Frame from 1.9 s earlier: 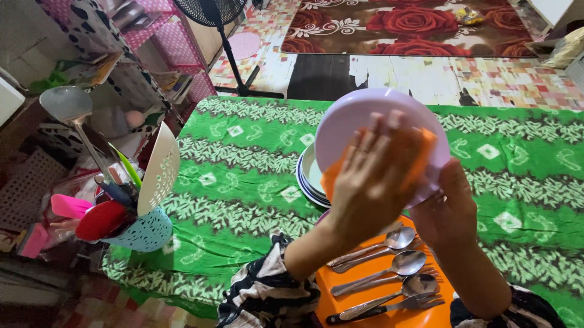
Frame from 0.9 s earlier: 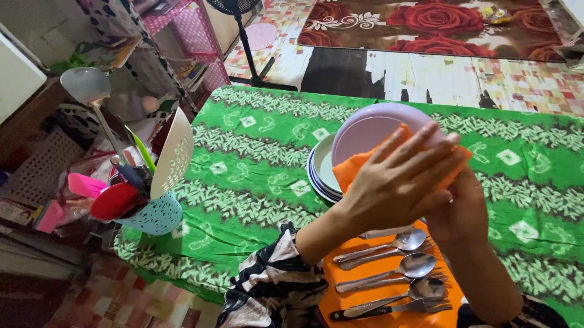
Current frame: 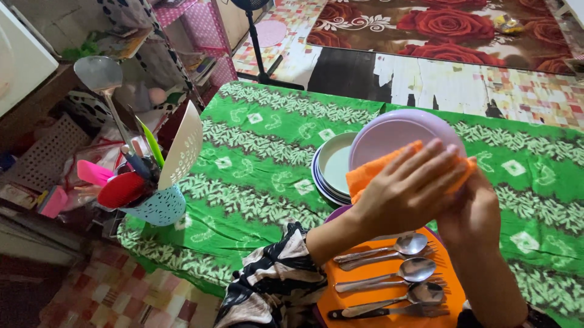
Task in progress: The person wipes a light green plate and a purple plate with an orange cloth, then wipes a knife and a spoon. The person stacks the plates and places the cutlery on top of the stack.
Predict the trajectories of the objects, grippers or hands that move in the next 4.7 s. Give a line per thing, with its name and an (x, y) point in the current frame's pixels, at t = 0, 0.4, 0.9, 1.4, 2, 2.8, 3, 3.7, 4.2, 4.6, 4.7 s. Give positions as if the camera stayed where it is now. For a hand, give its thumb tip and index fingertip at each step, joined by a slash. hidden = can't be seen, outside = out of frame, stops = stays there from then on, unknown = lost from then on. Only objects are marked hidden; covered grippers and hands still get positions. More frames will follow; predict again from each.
light purple plate: (407, 159) (406, 164) (404, 162) (396, 174) (391, 185) (412, 168) (420, 161) (384, 191) (407, 169) (389, 189) (383, 192)
orange cloth: (388, 170) (372, 132) (379, 181) (356, 140) (364, 164) (378, 203) (371, 191) (324, 176) (361, 167) (325, 169) (329, 172)
left hand: (450, 192)/(462, 166) (368, 149)/(372, 129) (408, 204)/(423, 189) (354, 157)/(354, 137) (380, 179)/(393, 167) (395, 208)/(385, 195) (407, 239)/(406, 207) (383, 169)/(378, 160) (397, 189)/(405, 185) (370, 162)/(379, 148) (388, 172)/(393, 165)
right hand: (466, 162)/(454, 152) (464, 158)/(452, 155) (463, 157)/(448, 153) (445, 162)/(432, 166) (429, 167)/(420, 181) (467, 154)/(458, 140) (457, 162)/(466, 132) (411, 170)/(402, 153) (455, 154)/(445, 140) (418, 166)/(406, 150) (413, 170)/(400, 153)

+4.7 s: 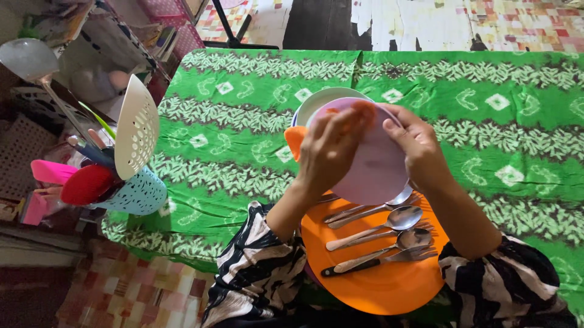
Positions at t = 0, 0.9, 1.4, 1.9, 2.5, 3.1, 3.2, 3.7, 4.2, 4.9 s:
light purple plate: (360, 150) (393, 139) (405, 132) (379, 138) (376, 151) (412, 117) (405, 118) (381, 129) (372, 117) (341, 120)
orange cloth: (299, 138) (284, 140) (296, 145) (343, 157) (289, 144) (324, 148) (324, 147) (310, 139) (351, 98) (314, 133)
left hand: (361, 128)/(366, 119) (338, 116)/(348, 106) (348, 128)/(353, 122) (397, 180)/(401, 185) (339, 121)/(350, 111) (390, 177)/(379, 164) (381, 163)/(376, 168) (326, 125)/(325, 120) (358, 108)/(356, 92) (296, 101)/(309, 102)
right hand: (388, 122)/(374, 105) (424, 109)/(408, 92) (447, 103)/(431, 82) (409, 113)/(396, 94) (406, 121)/(388, 102) (474, 82)/(460, 84) (463, 84)/(457, 78) (429, 110)/(417, 117) (409, 109)/(397, 115) (369, 155)/(369, 156)

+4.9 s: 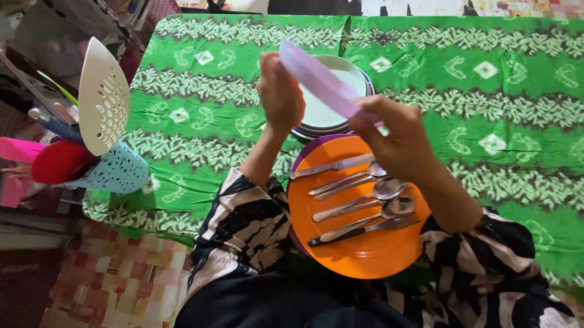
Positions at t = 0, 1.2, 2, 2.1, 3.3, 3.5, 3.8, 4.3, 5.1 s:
orange cloth: (297, 98) (282, 100) (384, 130) (410, 139) (431, 168) (404, 173) (396, 181) (454, 150) (412, 150)
silver table knife: (334, 166) (334, 166) (334, 166) (334, 166) (375, 202) (380, 196) (385, 198) (357, 179) (388, 199)
left hand: (277, 63)/(292, 65) (291, 99)/(282, 96) (367, 104)/(390, 100) (377, 137)/(380, 115) (372, 215)/(367, 209) (367, 218)/(360, 213) (365, 221)/(360, 215) (340, 196)/(338, 228) (369, 204)/(359, 239)
right hand: (353, 119)/(353, 120) (359, 124)/(356, 118) (376, 156)/(387, 120) (414, 144)/(418, 113) (381, 184)/(385, 191) (407, 166)/(398, 186) (443, 152)/(410, 183) (523, 151)/(482, 131) (415, 154)/(411, 125)

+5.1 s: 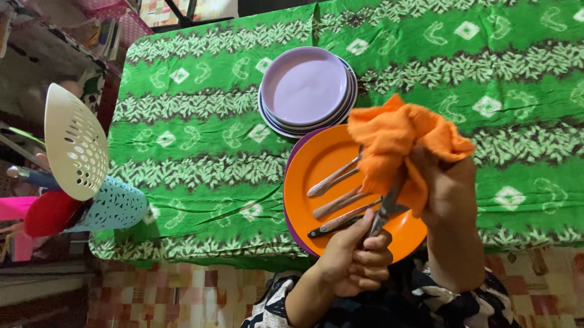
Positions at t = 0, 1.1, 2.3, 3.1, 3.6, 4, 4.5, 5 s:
orange cloth: (403, 146) (463, 119) (386, 164) (392, 162) (400, 100) (387, 77) (379, 89) (377, 90)
silver table knife: (385, 208) (368, 176) (377, 166) (379, 179) (323, 127) (300, 83) (289, 89) (289, 89)
silver spoon and fork pair: (339, 176) (339, 176) (339, 176) (339, 176) (339, 176) (339, 176) (339, 176) (356, 167)
left hand: (370, 209)/(365, 247) (367, 211)/(378, 207) (350, 209)/(356, 186) (357, 204)/(364, 194) (303, 138)/(310, 133) (291, 100)/(296, 88) (321, 132)/(320, 117) (338, 176)/(331, 182)
right hand: (407, 151)/(398, 118) (465, 133)/(487, 131) (387, 188)/(408, 164) (410, 170)/(409, 152) (404, 104)/(413, 83) (392, 72)/(399, 65) (388, 88)/(386, 73) (386, 89)/(384, 75)

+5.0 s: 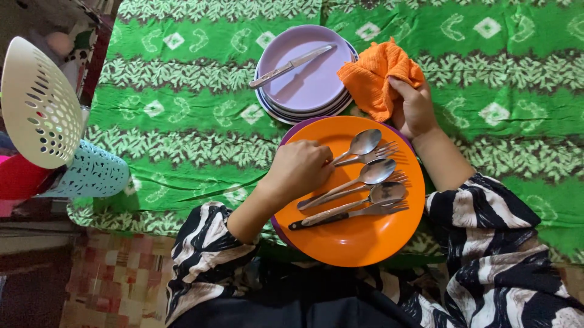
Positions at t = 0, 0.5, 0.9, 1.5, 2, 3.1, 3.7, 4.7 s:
orange cloth: (381, 77) (378, 75) (376, 75) (377, 74) (379, 73) (368, 67) (375, 66) (384, 74)
silver spoon and fork pair: (347, 155) (349, 154) (352, 153) (353, 151) (352, 130) (343, 114) (346, 110) (313, 77)
left hand: (328, 162)/(321, 168) (334, 157)/(327, 161) (338, 160)/(332, 156) (346, 160)/(331, 152) (339, 138)/(341, 136) (334, 126)/(342, 121) (334, 125)/(342, 119) (308, 84)/(305, 80)
right hand: (389, 77)/(390, 63) (388, 76)/(386, 61) (380, 73)/(387, 64) (378, 73)/(387, 64) (384, 74)/(394, 61) (369, 109)/(379, 70) (371, 95)/(385, 68) (388, 101)/(386, 75)

